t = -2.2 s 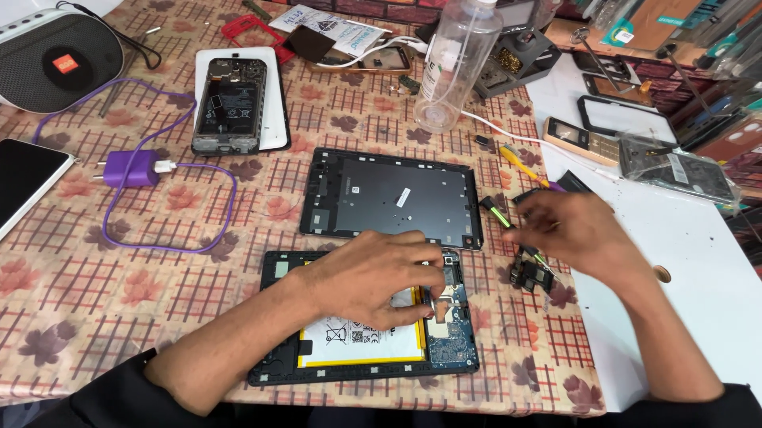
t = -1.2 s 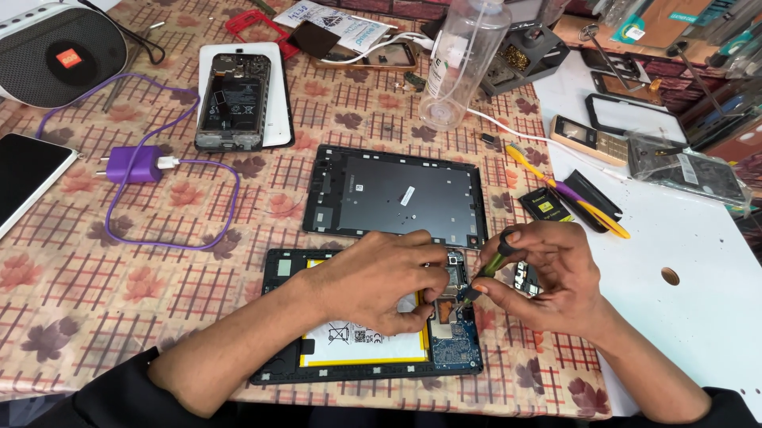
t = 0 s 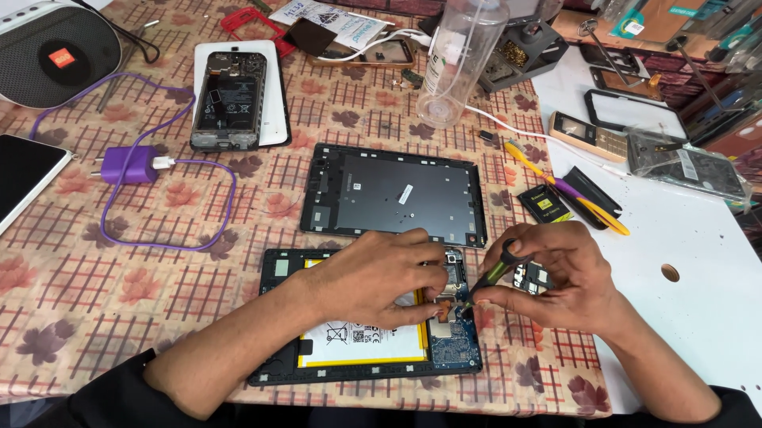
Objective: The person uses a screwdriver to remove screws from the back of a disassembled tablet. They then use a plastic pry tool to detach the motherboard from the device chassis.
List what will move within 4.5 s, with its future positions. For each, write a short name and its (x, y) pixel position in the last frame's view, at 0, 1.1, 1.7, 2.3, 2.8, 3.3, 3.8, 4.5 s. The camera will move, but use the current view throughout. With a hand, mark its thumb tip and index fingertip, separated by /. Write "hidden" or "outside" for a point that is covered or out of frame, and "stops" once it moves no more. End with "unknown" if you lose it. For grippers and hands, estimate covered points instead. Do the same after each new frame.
green and black screwdriver: (488, 276) (480, 261) (477, 284) (477, 273) (491, 267) (506, 280) (489, 330) (490, 345)
left hand: (435, 312)/(420, 293) (439, 315)/(431, 294) (443, 318)/(443, 299) (443, 318)/(449, 307) (447, 318)/(449, 308) (397, 212)/(406, 198) (437, 333)/(448, 318) (433, 348)/(448, 329)
right hand: (491, 300)/(520, 250) (479, 276)/(501, 229) (485, 313)/(497, 265) (487, 291)/(500, 247) (504, 276)/(525, 236) (517, 288)/(542, 243) (497, 349)/(511, 308) (491, 369)/(508, 338)

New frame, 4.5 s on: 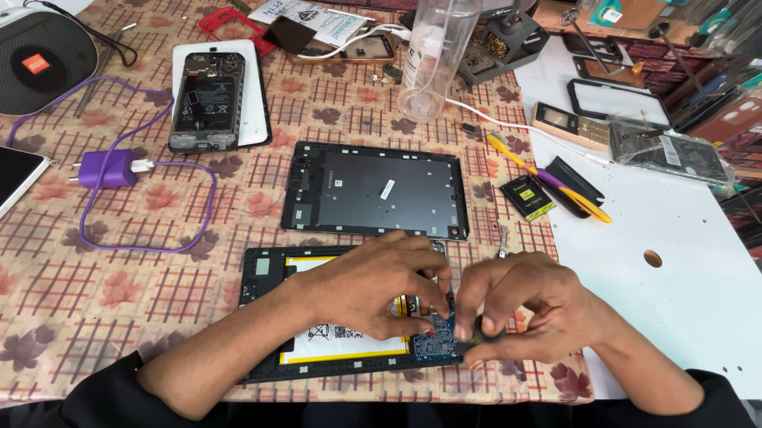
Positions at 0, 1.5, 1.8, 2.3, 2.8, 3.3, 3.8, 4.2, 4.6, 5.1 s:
green and black screwdriver: (476, 336) (465, 335) (469, 335) (489, 319) (506, 210) (462, 248) (470, 239) (482, 232) (490, 227) (484, 229)
open tablet chassis with white battery: (346, 313) (346, 313) (346, 313) (346, 313) (346, 313) (346, 313) (346, 313) (346, 313) (346, 313) (319, 315)
blue tablet motherboard: (433, 315) (433, 315) (433, 315) (433, 315) (433, 315) (433, 315) (440, 299) (486, 287) (493, 299) (479, 301)
left hand: (423, 342)/(438, 323) (433, 350)/(444, 339) (433, 354)/(449, 342) (439, 366)/(443, 352) (382, 194)/(386, 175) (402, 231)/(412, 220) (403, 238)/(415, 228) (430, 307)/(436, 283) (433, 304)/(442, 283) (415, 279)/(416, 256)
right hand: (478, 361)/(492, 330) (475, 364)/(484, 322) (486, 353)/(490, 324) (504, 329)/(524, 290) (505, 220)/(521, 163) (450, 298)/(433, 273) (443, 299)/(441, 276) (475, 254)/(478, 258) (477, 267)/(487, 267) (452, 277)/(467, 274)

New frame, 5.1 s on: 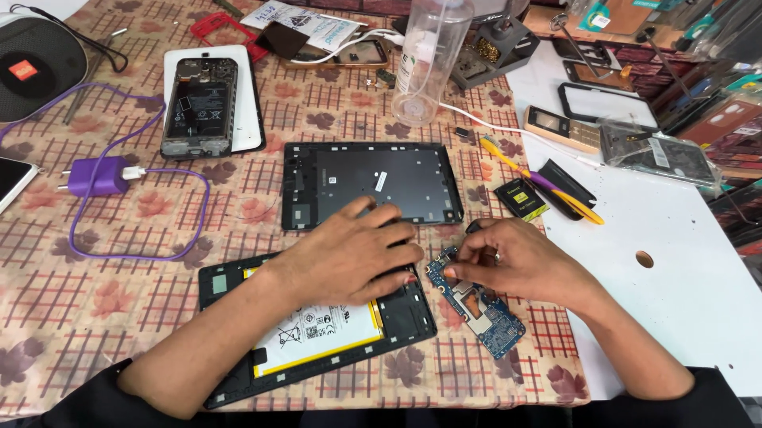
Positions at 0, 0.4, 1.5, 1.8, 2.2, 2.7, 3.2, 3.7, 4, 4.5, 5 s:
green and black screwdriver: (479, 232) (496, 274) (498, 193) (490, 207) stops
yellow and purple toothbrush: (541, 181) (541, 181) (541, 181) (540, 182) (540, 178) (542, 212) (535, 233) (534, 233) (545, 230) (549, 235) (538, 240)
left hand: (411, 283)/(411, 260) (406, 289)/(409, 257) (413, 290)/(413, 256) (421, 318)/(429, 288) (423, 310)/(429, 282) (424, 302)/(425, 273) (426, 326)/(435, 283) (424, 324)/(430, 285) (425, 324)/(431, 284) (426, 325)/(434, 285) (424, 319)/(424, 288)
right hand: (447, 280)/(463, 277) (494, 341)/(453, 265) (489, 202)/(496, 159) (526, 192)/(536, 176) (537, 183)/(541, 168) (548, 212)/(526, 201) (545, 231)/(527, 226) (543, 229)/(523, 220) (555, 229)/(537, 223) (563, 232)/(540, 224) (544, 236)/(521, 231)

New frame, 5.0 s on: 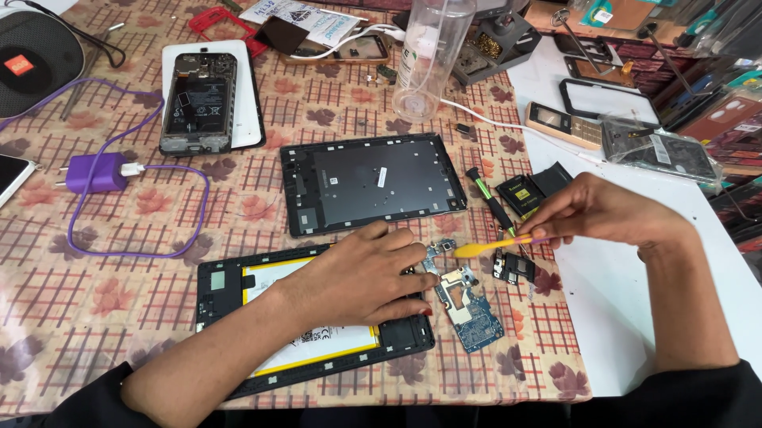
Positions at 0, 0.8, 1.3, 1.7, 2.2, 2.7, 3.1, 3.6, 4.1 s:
open tablet chassis with white battery: (313, 319) (313, 319) (313, 319) (313, 319) (313, 319) (313, 319) (313, 319) (290, 310) (212, 277)
blue tablet motherboard: (462, 297) (442, 302) (441, 294) (441, 294) (441, 294) (441, 294) (441, 294) (434, 309) (426, 306)
yellow and purple toothbrush: (538, 237) (465, 251) (505, 229) (496, 242) (495, 253) (496, 271) (491, 252) (498, 196) (483, 235)
dark tablet back cover: (371, 182) (371, 182) (371, 182) (371, 182) (371, 182) (371, 182) (371, 182) (369, 175) (357, 162)
left hand: (425, 316)/(424, 285) (386, 287)/(403, 278) (409, 300)/(405, 264) (410, 290)/(409, 236) (408, 285)/(410, 249) (405, 282)/(409, 249) (406, 284)/(409, 247) (369, 340)/(396, 263) (343, 315)/(319, 289)
right hand: (544, 233)/(521, 228) (469, 324)/(436, 253) (499, 235)/(479, 227) (490, 248)/(477, 238) (492, 253)/(478, 245) (494, 266)/(478, 260) (486, 256)/(471, 247) (489, 200)/(479, 196) (445, 267)/(427, 246)

